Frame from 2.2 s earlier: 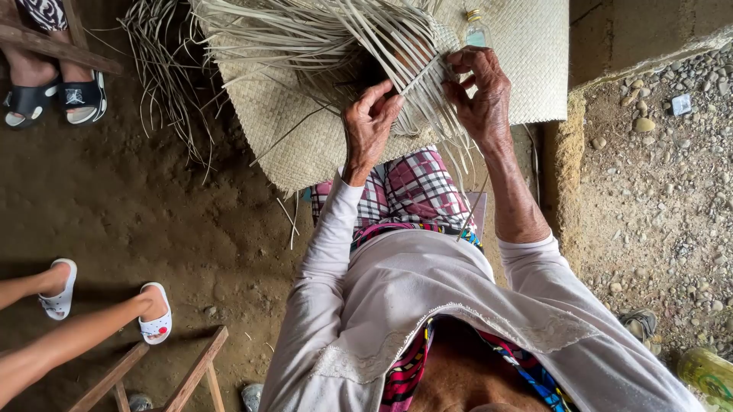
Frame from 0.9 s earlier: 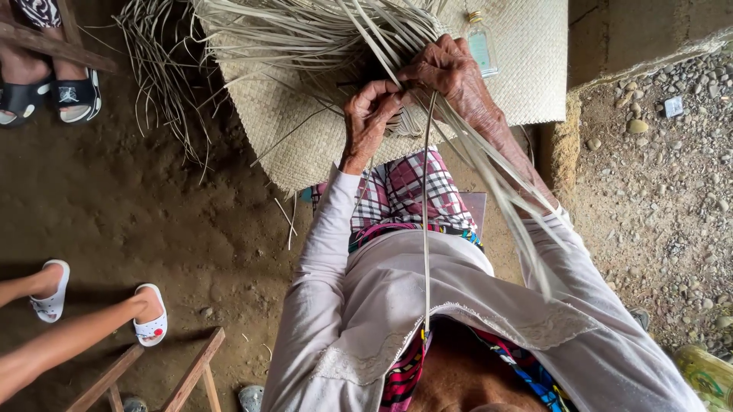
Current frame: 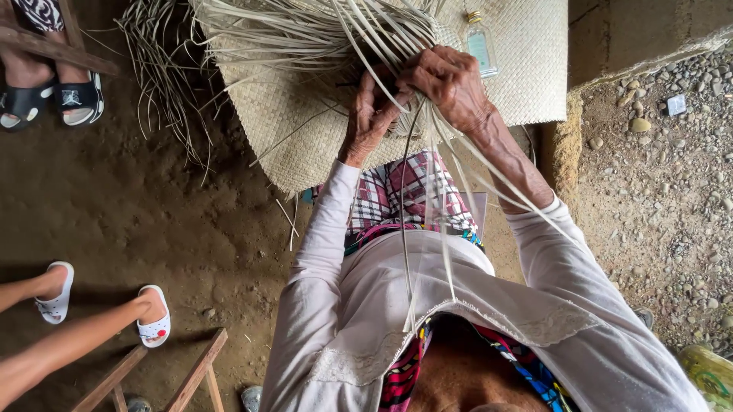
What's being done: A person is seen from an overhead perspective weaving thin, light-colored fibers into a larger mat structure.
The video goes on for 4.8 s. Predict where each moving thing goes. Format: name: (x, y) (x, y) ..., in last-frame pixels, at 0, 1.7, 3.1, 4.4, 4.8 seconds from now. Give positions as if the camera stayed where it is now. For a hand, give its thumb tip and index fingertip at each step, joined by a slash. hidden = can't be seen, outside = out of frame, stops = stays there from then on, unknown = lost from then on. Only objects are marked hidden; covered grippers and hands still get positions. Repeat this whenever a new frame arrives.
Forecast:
left hand: (405, 99)/(387, 68) (407, 83)/(408, 82) (417, 83)/(405, 12) (421, 64)/(418, 74) (425, 63)/(403, 43)
right hand: (413, 64)/(406, 75) (421, 89)/(419, 90) (441, 37)/(440, 40) (436, 60)/(428, 58) (455, 57)/(442, 62)

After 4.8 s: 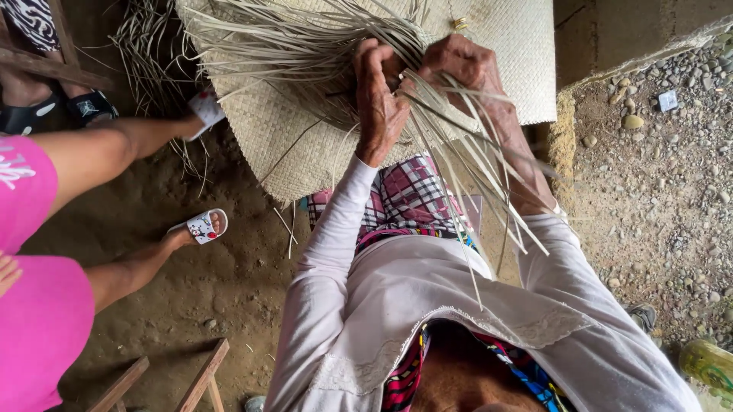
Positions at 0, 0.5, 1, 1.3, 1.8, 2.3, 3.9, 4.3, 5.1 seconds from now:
left hand: (413, 72)/(390, 54) (422, 88)/(396, 37) (412, 79)/(417, 47) (424, 89)/(415, 51) (417, 93)/(410, 66) (419, 74)/(410, 68) (341, 11)/outside (449, 111)/(444, 88) (446, 113)/(442, 95)
right hand: (441, 66)/(428, 72) (434, 77)/(439, 53) (430, 63)/(431, 49) (424, 66)/(431, 43) (419, 65)/(437, 67) (425, 70)/(428, 68) (492, 113)/(441, 146) (486, 96)/(462, 132) (430, 57)/(428, 52)

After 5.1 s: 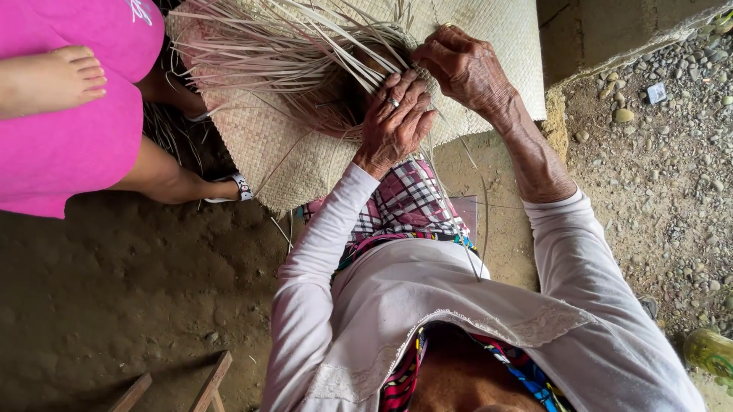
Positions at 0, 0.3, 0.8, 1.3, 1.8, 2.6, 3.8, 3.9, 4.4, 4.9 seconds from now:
left hand: (436, 113)/(431, 95) (437, 112)/(430, 99) (439, 107)/(429, 98) (439, 113)/(429, 99) (422, 79)/(416, 56) (373, 94)/(370, 100) (377, 109)/(371, 97) stops
right hand: (417, 58)/(415, 53) (407, 57)/(424, 59) (413, 55)/(411, 70) (442, 77)/(432, 66) (443, 83)/(428, 72) (431, 80)/(424, 72) (429, 85)/(422, 71) (429, 86)/(423, 72) (443, 116)/(431, 70) (418, 84)/(422, 61)

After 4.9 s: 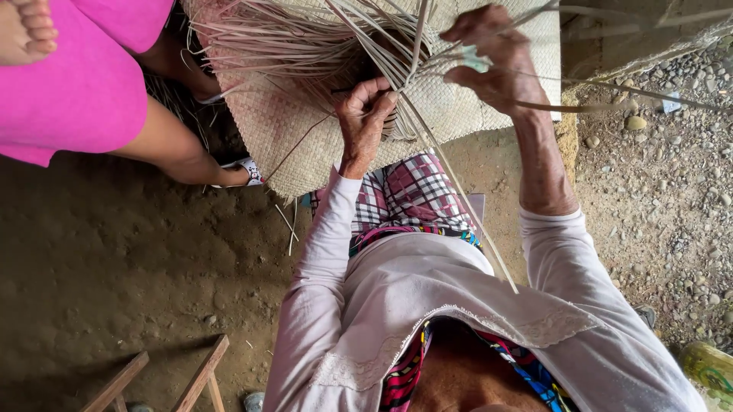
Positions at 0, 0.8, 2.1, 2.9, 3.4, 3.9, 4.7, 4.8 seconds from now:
left hand: (394, 96)/(389, 84) (393, 99)/(387, 80) (402, 91)/(398, 81) (412, 85)/(395, 87) (406, 75)/(405, 70) (427, 81)/(395, 44) (416, 74)/(416, 61) (411, 70)/(410, 39)
right hand: (440, 72)/(446, 49) (403, 102)/(393, 99) (413, 101)/(408, 93) (477, 77)/(453, 74) (466, 67)/(443, 80) (463, 53)/(428, 50) (486, 51)/(438, 66) (478, 60)/(438, 68)

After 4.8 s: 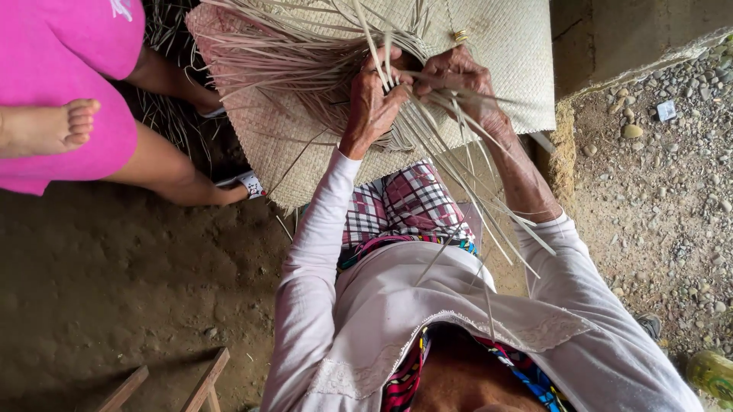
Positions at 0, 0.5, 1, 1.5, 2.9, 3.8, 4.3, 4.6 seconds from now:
left hand: (400, 83)/(398, 53) (416, 84)/(405, 77) (415, 80)/(409, 65) (410, 80)/(406, 66) (423, 77)/(414, 68) (305, 4)/(241, 9) (458, 112)/(449, 98) (456, 109)/(449, 101)
right hand: (462, 72)/(425, 81) (424, 69)/(420, 65) (417, 63)/(418, 68) (472, 60)/(435, 72) (436, 61)/(431, 62) (489, 118)/(442, 159) (463, 114)/(454, 136) (442, 64)/(426, 66)

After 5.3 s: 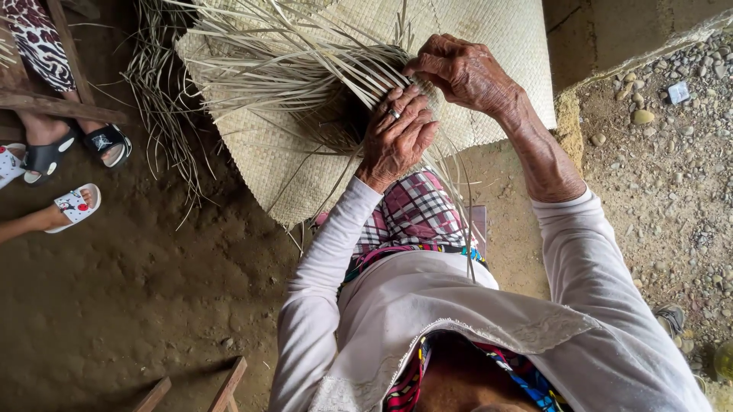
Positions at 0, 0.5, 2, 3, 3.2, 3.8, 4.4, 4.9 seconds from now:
partly woven straw piece with loose fibers: (376, 87) (374, 89) (372, 97) (378, 99) (377, 99) (371, 101) stops
left hand: (437, 123)/(432, 116) (438, 122)/(432, 116) (415, 87)/(410, 80) (380, 121)/(365, 112) (378, 123)/(369, 109) (375, 126)/(371, 111) (377, 127)/(374, 119) (386, 126)/(381, 120)
right hand: (422, 68)/(406, 66) (406, 66)/(428, 76) (427, 95)/(420, 93) (424, 95)/(420, 87) (425, 96)/(421, 89) (410, 107)/(398, 99) (385, 117)/(377, 102) (370, 117)/(369, 120)

